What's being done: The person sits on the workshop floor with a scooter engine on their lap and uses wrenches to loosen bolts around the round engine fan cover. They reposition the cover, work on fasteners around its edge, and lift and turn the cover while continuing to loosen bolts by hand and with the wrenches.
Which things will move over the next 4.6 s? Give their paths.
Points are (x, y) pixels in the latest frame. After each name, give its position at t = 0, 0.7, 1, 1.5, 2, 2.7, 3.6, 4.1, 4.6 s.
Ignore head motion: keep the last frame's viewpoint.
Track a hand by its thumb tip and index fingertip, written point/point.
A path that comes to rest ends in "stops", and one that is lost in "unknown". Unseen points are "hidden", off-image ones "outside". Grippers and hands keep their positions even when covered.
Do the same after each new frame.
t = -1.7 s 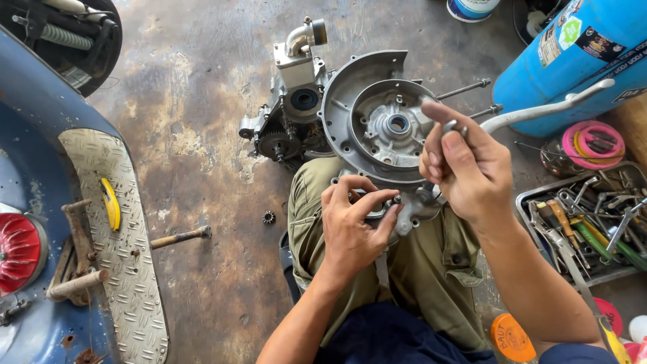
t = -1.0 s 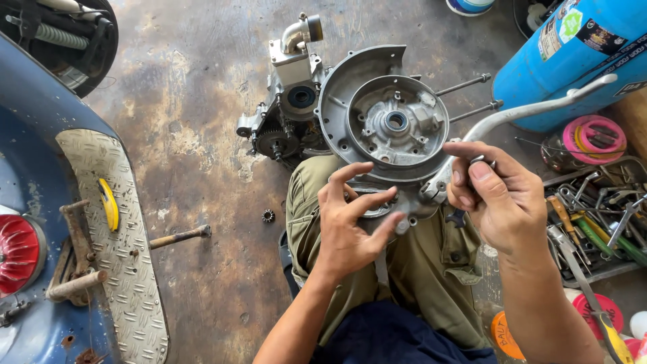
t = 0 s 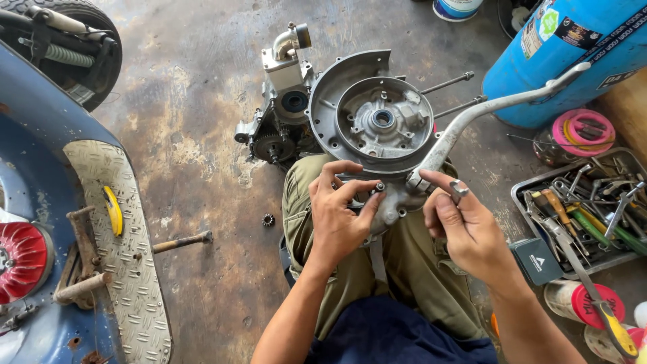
silver open-end wrench: (455, 200) (412, 213) (398, 209) (393, 221) (398, 218) (397, 215) (405, 208) (409, 205) (412, 201)
left hand: (384, 194)/(380, 182) (377, 204)/(378, 192) (367, 204)/(369, 185) (364, 201)/(369, 187) (362, 202)/(368, 190) (377, 204)/(375, 194) (380, 199)/(375, 190) (386, 200)/(369, 188) (373, 199)/(375, 186)
right hand: (442, 200)/(420, 178) (413, 237)/(418, 203) (403, 227)/(400, 197) (399, 233)/(389, 204) (409, 228)/(399, 206) (398, 232)/(398, 201) (403, 225)/(404, 193) (407, 221)/(410, 189) (410, 220)/(414, 186)

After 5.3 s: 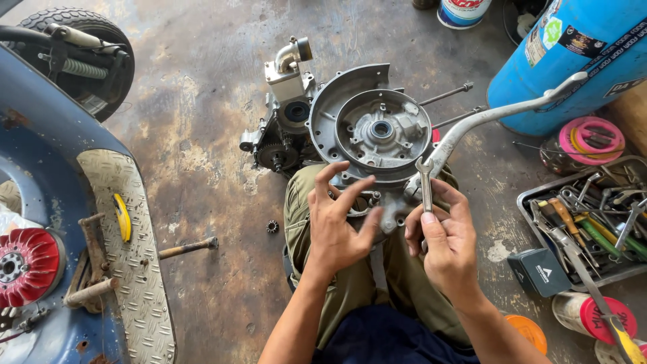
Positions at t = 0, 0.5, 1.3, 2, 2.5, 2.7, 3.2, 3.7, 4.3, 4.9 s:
silver open-end wrench: (427, 200) (426, 204) (461, 190) (461, 186) (452, 178) (441, 175) (444, 180) (444, 185) (446, 186) (444, 192)
left hand: (380, 212)/(375, 181) (375, 211)/(376, 194) (390, 206)/(372, 190) (381, 210)/(377, 198) (383, 215)/(368, 192) (384, 207)/(373, 195) (388, 213)/(368, 187) (393, 221)/(365, 183) (373, 206)/(356, 176) (377, 209)/(368, 184)
right hand: (425, 218)/(430, 184) (424, 219)/(423, 192) (464, 196)/(456, 174) (463, 191)/(460, 171) (455, 181)/(463, 163) (440, 178)/(451, 163) (446, 181)/(455, 167) (448, 187)/(458, 174) (451, 189)/(461, 176) (446, 193)/(457, 182)

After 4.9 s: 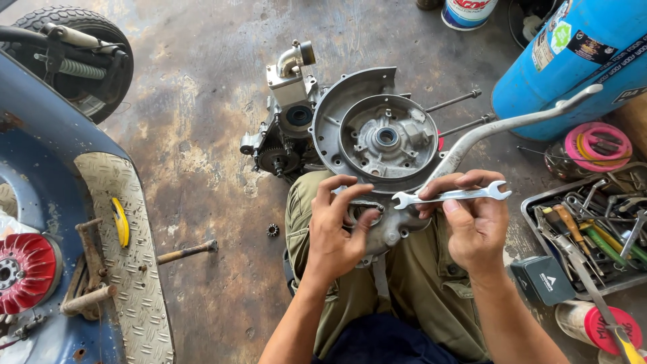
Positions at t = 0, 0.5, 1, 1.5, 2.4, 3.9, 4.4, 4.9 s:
silver open-end wrench: (451, 196) (447, 206) (442, 209) (436, 196) (334, 255) (356, 173) (397, 167) (394, 170)
round aluminium engine cover with kick-start lever: (379, 151) (382, 149) (384, 150) (381, 150) (385, 159) (400, 204) (386, 179) (386, 170)
left hand: (382, 212)/(373, 186) (386, 216)/(381, 195) (377, 212)/(379, 198) (374, 223)/(380, 204) (360, 224)/(354, 186) (353, 186)/(362, 187) (395, 219)/(379, 194) (393, 219)/(388, 207)
right hand: (453, 197)/(465, 186) (446, 208)/(458, 201) (440, 211)/(451, 206) (442, 207)/(449, 192) (355, 243)/(349, 244) (335, 167)/(311, 149) (389, 141)/(395, 128) (383, 149)/(385, 141)

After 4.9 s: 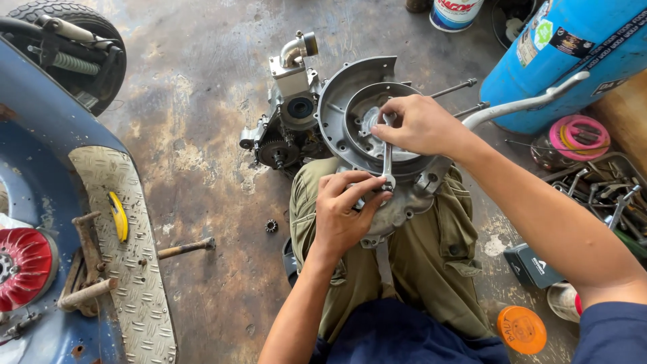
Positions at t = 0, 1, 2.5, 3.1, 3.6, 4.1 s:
silver open-end wrench: (388, 152) (434, 194) (390, 238) (361, 222) (382, 233) (439, 190)
round aluminium engine cover with kick-start lever: (382, 145) (389, 138) (396, 141) stops
left hand: (389, 192)/(385, 179) (382, 199)/(384, 190) (356, 182)/(356, 165) (353, 196)/(363, 174) stops
right hand: (378, 131)/(380, 125) (459, 204)/(463, 186) (382, 280)/(378, 260) (324, 252)/(334, 242) (355, 268)/(365, 262) (476, 195)/(468, 179)

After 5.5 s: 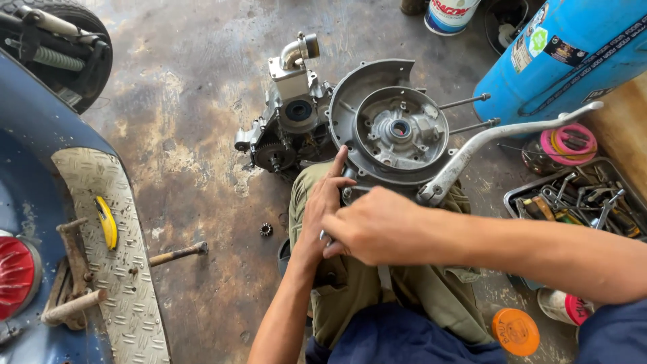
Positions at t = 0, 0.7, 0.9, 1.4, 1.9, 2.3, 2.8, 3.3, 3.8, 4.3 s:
silver open-end wrench: (330, 235) (361, 201) (369, 192) (405, 166) (422, 183) (371, 186) (385, 228) (427, 233) (424, 202) (421, 177)
left hand: (362, 206)/(355, 182) (365, 220)/(356, 188) (377, 223)/(344, 176) (376, 219)/(351, 186) (377, 227)/(354, 193) (376, 229)/(358, 190) (374, 218)/(353, 184) (374, 223)/(354, 189) (371, 222)/(355, 200) (375, 222)/(352, 190)
right hand: (324, 251)/(339, 227) (318, 203)/(310, 196) (313, 176)/(314, 162) (407, 126)/(423, 127) (429, 142)/(449, 152) (331, 151)/(340, 140) (363, 278)/(363, 274) (456, 264)/(439, 250) (314, 213)/(329, 188) (430, 138)/(453, 150)

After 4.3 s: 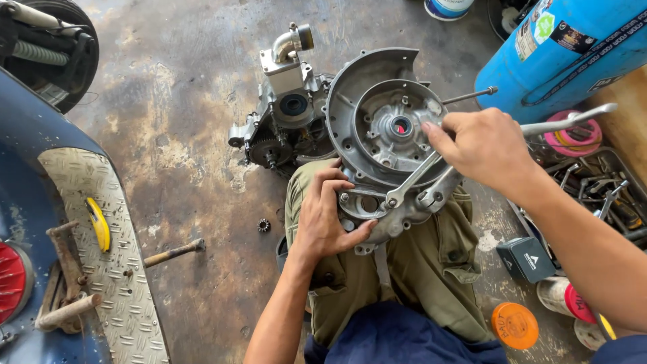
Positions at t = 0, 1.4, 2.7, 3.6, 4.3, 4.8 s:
silver open-end wrench: (421, 170) (438, 200) (419, 173) hidden (420, 176) (431, 159)
left hand: (373, 220)/(349, 187) (370, 218)/(348, 183) (370, 218)/(345, 182) (382, 223)/(349, 185) (377, 223)/(352, 186) (390, 215)/(361, 179)
right hand: (430, 129)/(454, 141) (473, 210)/(470, 196) (434, 153)/(441, 149) (308, 163)/(315, 157) (419, 164)/(440, 139) (430, 174)/(433, 135)

